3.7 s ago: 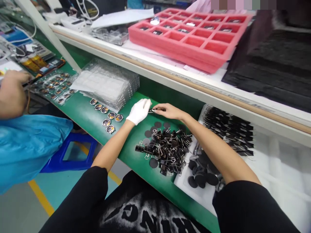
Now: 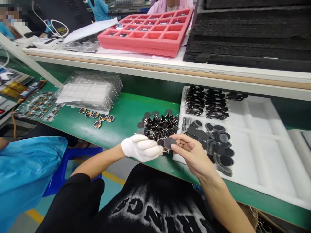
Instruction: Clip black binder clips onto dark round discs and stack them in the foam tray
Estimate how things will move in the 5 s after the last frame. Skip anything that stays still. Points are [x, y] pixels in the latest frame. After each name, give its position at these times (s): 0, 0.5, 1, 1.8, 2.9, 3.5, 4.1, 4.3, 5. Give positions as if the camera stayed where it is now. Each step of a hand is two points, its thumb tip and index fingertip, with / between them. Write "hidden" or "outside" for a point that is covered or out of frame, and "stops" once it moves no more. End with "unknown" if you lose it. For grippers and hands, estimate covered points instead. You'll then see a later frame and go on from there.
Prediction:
dark round disc: [170, 143] [183, 140] [179, 135] [172, 129] [163, 129] [162, 133] [161, 146] [164, 129] [178, 118]
round metal watch case: [163, 146] [180, 141] [178, 136] [172, 130] [162, 130] [161, 134] [160, 147] [164, 130] [177, 119]
black binder clip: hidden hidden hidden hidden hidden hidden hidden [156, 109] [166, 120]
left hand: [160, 152]/[160, 152] [142, 119]/[142, 116] [149, 122]/[153, 119] [163, 117]/[164, 111] [153, 118]/[143, 123] [155, 118]/[149, 127] [160, 108]/[154, 114] [154, 104]/[153, 103] [166, 128]/[162, 120]
right hand: [170, 145]/[171, 139] [180, 144]/[181, 133] [181, 134]/[180, 131] [172, 131]/[170, 125] [162, 130]/[159, 127] [162, 135]/[160, 129] [161, 148]/[158, 141] [161, 131]/[159, 126] [178, 119]/[180, 115]

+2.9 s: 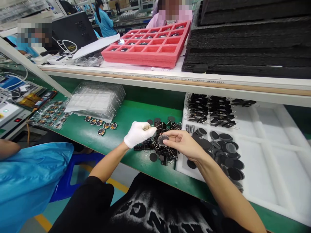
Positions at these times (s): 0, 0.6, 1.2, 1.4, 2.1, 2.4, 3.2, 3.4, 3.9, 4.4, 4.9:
dark round disc: [163, 140] [162, 144] [160, 159] [165, 140] [179, 128] [178, 131] [178, 138] [170, 139] [176, 151] [186, 142] [184, 150]
round metal watch case: [162, 141] [161, 145] [159, 160] [164, 141] [178, 130] [178, 132] [177, 139] [170, 141] [176, 153] [185, 144] [184, 151]
black binder clip: hidden hidden hidden [157, 118] [167, 130] [171, 132] [158, 124] hidden hidden hidden hidden
black binder clip: hidden hidden hidden hidden hidden hidden hidden [167, 131] [167, 146] [172, 147] [176, 153]
left hand: [154, 128]/[143, 132] [156, 128]/[150, 136] [160, 118]/[155, 124] [155, 114]/[154, 112] [166, 138]/[163, 130] [170, 137]/[166, 131] [157, 117]/[152, 121] [164, 126]/[163, 130] [166, 154]/[155, 148] [163, 149]/[151, 149] [170, 159]/[157, 156]
right hand: [163, 141]/[160, 137] [162, 146]/[160, 140] [160, 161]/[158, 153] [161, 142]/[160, 136] [178, 129]/[181, 125] [176, 131]/[179, 127] [178, 138]/[177, 134] [171, 143]/[171, 138] [175, 157]/[174, 150] [187, 145]/[183, 141] [186, 153]/[180, 150]

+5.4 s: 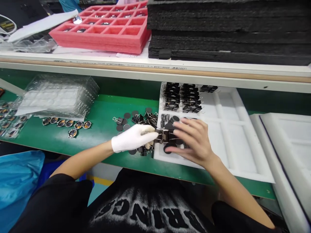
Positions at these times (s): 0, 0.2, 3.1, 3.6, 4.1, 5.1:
dark round disc: [171, 136] [178, 135] hidden hidden hidden hidden
round metal watch case: [170, 138] [177, 136] hidden hidden hidden hidden
bunch of round metal watch cases: [70, 125] [70, 125] [66, 131] [89, 130] [93, 126] [93, 126]
left hand: [160, 135]/[155, 141] [167, 135]/[164, 136] [58, 124]/[64, 121] [103, 125]/[98, 120] [106, 143]/[104, 129] [110, 111]/[113, 107]
right hand: [170, 146]/[171, 133] [177, 140]/[173, 129] unknown

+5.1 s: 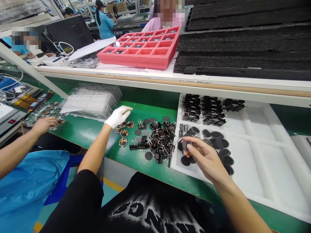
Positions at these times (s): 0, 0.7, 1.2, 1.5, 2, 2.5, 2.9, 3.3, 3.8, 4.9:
dark round disc: [186, 146] [178, 140] [161, 140] [166, 140] [176, 138] [172, 138] [177, 147] [182, 140] [193, 138] [177, 164]
round metal watch case: hidden [134, 123] [159, 140] [165, 141] [175, 139] [171, 140] [176, 149] [182, 141] [192, 139] [176, 165]
black binder clip: hidden hidden [143, 126] [143, 126] [143, 126] [161, 134] [166, 147] [173, 142] [185, 145] hidden
left hand: [132, 115]/[134, 112] [135, 125]/[137, 122] [156, 136]/[158, 132] [160, 140]/[167, 134] [142, 120]/[135, 123] [159, 129]/[156, 139] [167, 152]/[153, 149] [166, 147]/[154, 150] [157, 126]/[155, 130] [167, 160]/[151, 153]
right hand: [187, 145]/[182, 139] [178, 141]/[176, 134] [161, 142]/[162, 135] [165, 143]/[166, 138] [175, 138]/[174, 138] [173, 140]/[176, 140] [176, 150]/[178, 145] [181, 142]/[183, 141] [189, 138]/[188, 136] [175, 168]/[172, 162]

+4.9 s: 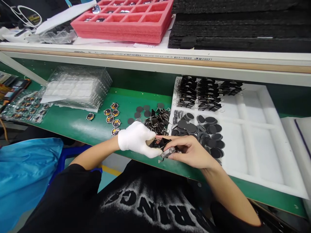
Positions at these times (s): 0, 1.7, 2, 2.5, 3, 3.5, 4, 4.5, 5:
dark round disc: [169, 151] [253, 98] [246, 97] [238, 95] hidden hidden hidden hidden hidden
round metal watch case: [168, 153] [252, 100] [246, 98] [238, 96] hidden hidden hidden hidden hidden
black binder clip: [159, 144] [243, 97] [237, 96] [230, 94] hidden hidden hidden hidden hidden
dark round disc: hidden hidden hidden hidden hidden [216, 128] [175, 131] [156, 123] [156, 125]
round metal watch case: [117, 123] [117, 123] [117, 123] [117, 123] [117, 123] [117, 123] [126, 110] [154, 122] [155, 126]
left hand: [159, 148]/[143, 142] [169, 124]/[170, 115] [157, 124]/[159, 121] [152, 124]/[155, 122] [104, 117]/[105, 111] [119, 122]/[118, 120] [125, 108]/[125, 106] [155, 118]/[160, 114] [156, 119]/[162, 118]
right hand: [167, 156]/[164, 150] [236, 100]/[236, 97] unknown

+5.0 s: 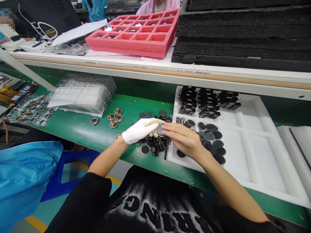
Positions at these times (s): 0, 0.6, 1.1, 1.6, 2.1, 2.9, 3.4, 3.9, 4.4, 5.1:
dark round disc: [160, 130] [174, 125] [170, 134] [169, 141] [177, 139] [185, 126] [184, 126] [182, 134] [173, 135] [186, 131]
round metal watch case: [159, 131] [172, 126] [168, 135] [168, 142] [176, 140] [184, 127] [184, 127] [181, 135] [173, 137] [185, 132]
black binder clip: hidden hidden [147, 126] [159, 139] [168, 142] [189, 123] [187, 122] [186, 127] [180, 136] [195, 130]
black binder clip: hidden hidden hidden hidden hidden hidden [150, 128] [144, 124] [165, 135] [175, 137]
left hand: [161, 124]/[165, 124] [150, 130]/[151, 127] [146, 123]/[144, 126] [159, 144]/[147, 142] [161, 147]/[149, 146] [154, 125]/[150, 122] [150, 131]/[150, 124] [141, 126]/[144, 124] [160, 134]/[160, 133] [168, 143]/[158, 146]
right hand: [170, 136]/[161, 135] [172, 127]/[172, 122] [168, 134]/[168, 130] [167, 144]/[167, 139] [174, 141]/[173, 138] [185, 126]/[185, 121] [182, 125]/[182, 121] [181, 133]/[180, 125] [170, 141]/[169, 128] [186, 130]/[187, 128]

